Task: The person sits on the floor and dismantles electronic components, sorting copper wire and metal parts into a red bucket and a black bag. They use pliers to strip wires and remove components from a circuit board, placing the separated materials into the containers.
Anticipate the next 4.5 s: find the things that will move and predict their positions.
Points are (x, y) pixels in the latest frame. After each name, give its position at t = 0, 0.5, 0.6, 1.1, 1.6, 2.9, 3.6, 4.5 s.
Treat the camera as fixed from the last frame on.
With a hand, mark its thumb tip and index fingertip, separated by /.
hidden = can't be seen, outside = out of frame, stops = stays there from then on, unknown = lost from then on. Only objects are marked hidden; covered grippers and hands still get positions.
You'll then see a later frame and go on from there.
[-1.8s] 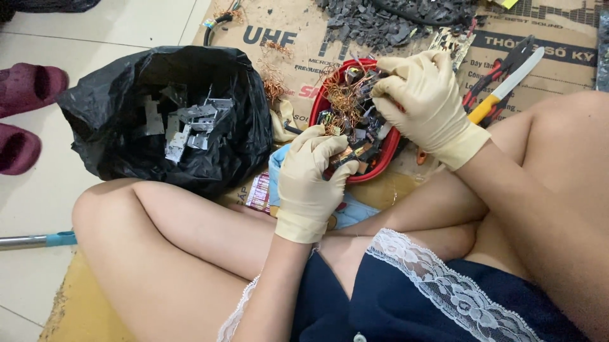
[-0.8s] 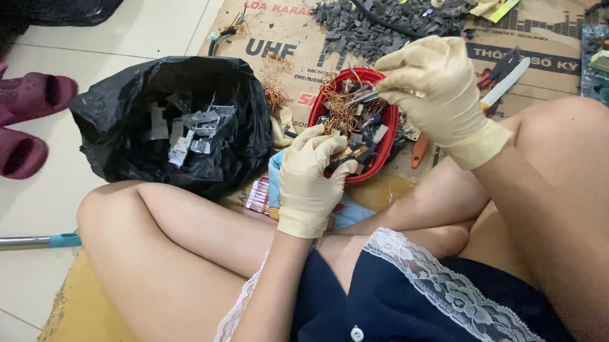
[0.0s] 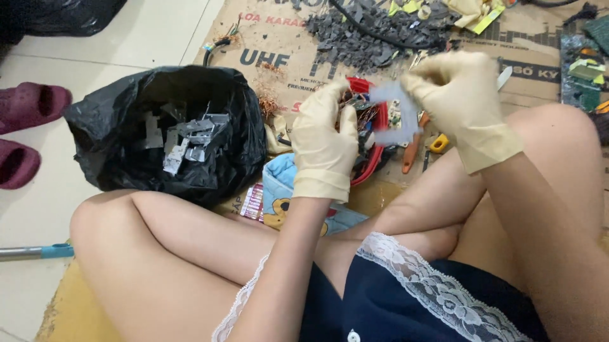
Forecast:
C-shaped metal plate: (395, 112) (337, 100) (258, 86) (211, 142) stops
left hand: (346, 114)/(346, 83) (304, 120)/(314, 134) (240, 113)/(256, 124) (350, 149)/(345, 141) (329, 147)/(331, 143) (332, 148)/(336, 147) (261, 114)/(243, 124) (362, 148)/(351, 102)
right hand: (410, 81)/(412, 74) (392, 87)/(381, 84) (394, 88)/(378, 87) (366, 151)/(363, 148) (363, 147)/(354, 142) (365, 135)/(369, 130) (394, 92)/(394, 90) (382, 159)/(378, 157)

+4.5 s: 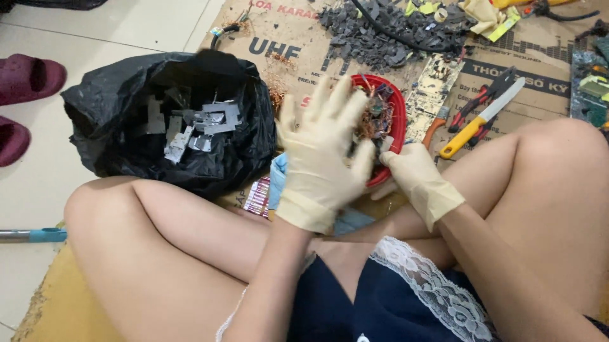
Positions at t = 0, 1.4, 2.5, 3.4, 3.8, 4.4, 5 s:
red plastic bucket: (373, 128) (275, 57) (283, 71) (276, 70) (266, 67) (254, 61) (254, 61)
tangle of copper wire: (276, 97) (276, 97) (276, 97) (237, 49) (247, 45) stops
left hand: (367, 146)/(360, 98) (275, 67)/(271, 36) (135, 86)/(138, 86) (246, 71)/(228, 63) (238, 67)/(211, 60) (275, 86)/(276, 79) (358, 145)/(344, 139)
right hand: (381, 158)/(377, 156) (274, 62)/(299, 65) (219, 28)/(215, 27) (276, 59)/(278, 46) (272, 53)/(282, 40) (349, 102)/(381, 90) (485, 117)/(479, 111)

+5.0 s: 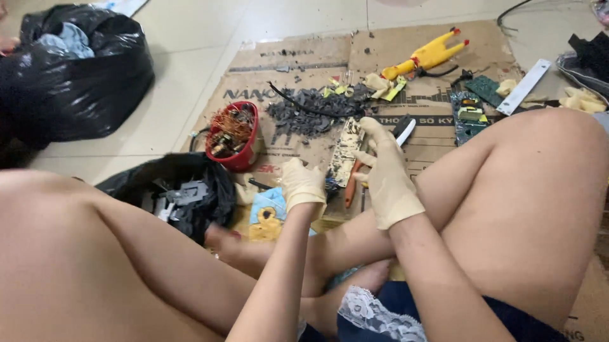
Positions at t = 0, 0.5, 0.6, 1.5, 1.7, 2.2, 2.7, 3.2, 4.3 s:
yellow-handled knife: (401, 138) (392, 149) (390, 149) (405, 142) (437, 132) (410, 132) stops
red and black pliers: (397, 128) (397, 128) (397, 128) (397, 128) (397, 128) (391, 131) (395, 134) (389, 113) (371, 154)
long beige circuit board with cable: (344, 157) (344, 157) (344, 157) (344, 157) (344, 157) (343, 144) (345, 135) (333, 111) (309, 166)
left hand: (315, 168)/(306, 167) (338, 171)/(323, 171) (347, 163)/(326, 164) (340, 164)/(327, 164) (339, 170)/(324, 167) (347, 167)/(324, 165) (363, 136)/(327, 134) (344, 114)/(322, 116) (306, 168)/(304, 155)
right hand: (356, 115)/(376, 123) (372, 156)/(395, 155) (373, 159)/(400, 155) (393, 156)/(402, 150) (414, 142)/(431, 139) (370, 136)/(397, 138) (390, 138)/(397, 139) (384, 112)/(381, 117) (383, 169)/(386, 164)

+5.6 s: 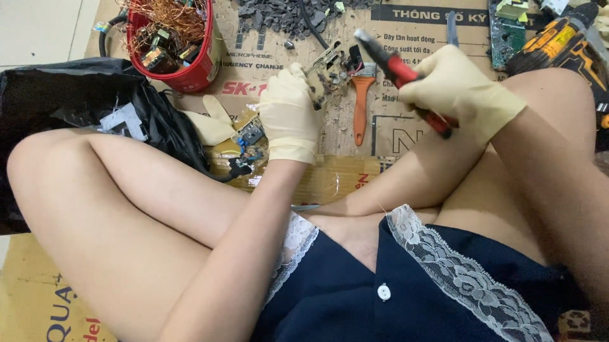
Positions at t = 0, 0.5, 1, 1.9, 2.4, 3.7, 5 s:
red and black pliers: (400, 74) (386, 77) (386, 93) (376, 91) (378, 87) (379, 92) (366, 86)
long beige circuit board with cable: (297, 97) (308, 110) (310, 115) (317, 117) (319, 120) (316, 134) (308, 141)
left hand: (298, 91)/(293, 69) (312, 110)/(307, 96) (314, 118)/(309, 98) (325, 115)/(317, 107) (336, 125)/(324, 113) (329, 143)/(314, 117) (318, 123)/(318, 121)
right hand: (410, 99)/(403, 99) (405, 89)/(412, 82) (406, 111)/(403, 99) (385, 108)/(400, 101) (383, 113)/(397, 101) (399, 102)/(418, 79) (378, 75)/(382, 62)

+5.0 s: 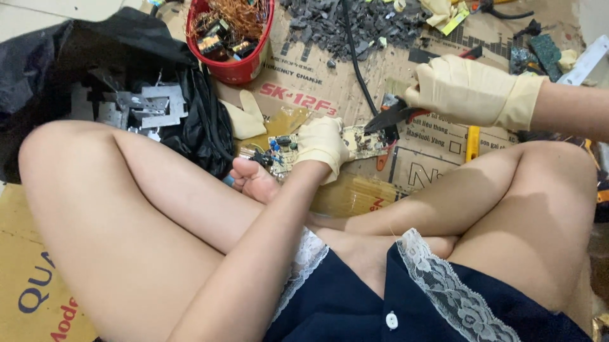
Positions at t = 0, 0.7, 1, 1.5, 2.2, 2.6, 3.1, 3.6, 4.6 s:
red and black pliers: (404, 109) (408, 138) (402, 149) (437, 126) (393, 121) (373, 130) (348, 163) (363, 148) (334, 144)
long beige circuit board with cable: (331, 147) (337, 150) (330, 155) (337, 152) (332, 155) (326, 160) (323, 160) (309, 156) (336, 174)
left hand: (347, 133)/(344, 131) (349, 142)/(349, 136) (348, 150)/(350, 135) (344, 158)/(345, 132) (346, 113)/(343, 108) (292, 150)/(286, 138) (291, 146)/(292, 140) (271, 158)/(266, 141) (279, 156)/(246, 101)
right hand: (420, 101)/(426, 91) (440, 144)/(434, 133) (441, 162)/(435, 162) (452, 149)/(446, 152) (405, 154)/(406, 156) (375, 159)/(390, 161) (354, 189)/(368, 187) (376, 177)/(385, 170) (349, 160)/(366, 160)

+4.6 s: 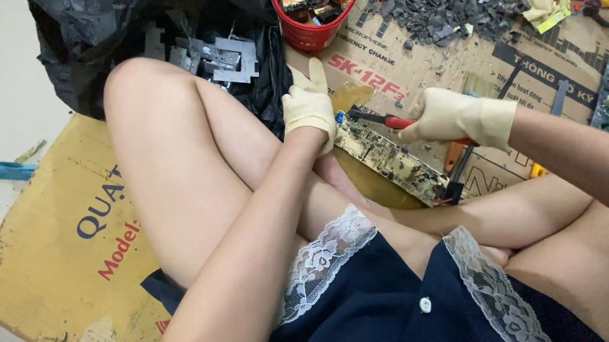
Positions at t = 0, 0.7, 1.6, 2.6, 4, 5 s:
red and black pliers: (392, 122) (394, 89) (382, 93) (375, 94) (415, 72) (402, 81)
long beige circuit board with cable: (381, 155) (380, 118) (381, 111) (374, 107) (394, 109) (392, 105)
left hand: (327, 127)/(307, 64) (331, 117)/(321, 100) (344, 110)/(333, 101) (348, 110)/(324, 96) (360, 115)/(343, 91) (369, 104)/(347, 95)
right hand: (405, 140)/(422, 143) (412, 118)/(424, 67) (404, 113)/(412, 94) (400, 110)/(403, 91) (454, 76)/(452, 89) (431, 83)/(444, 64)

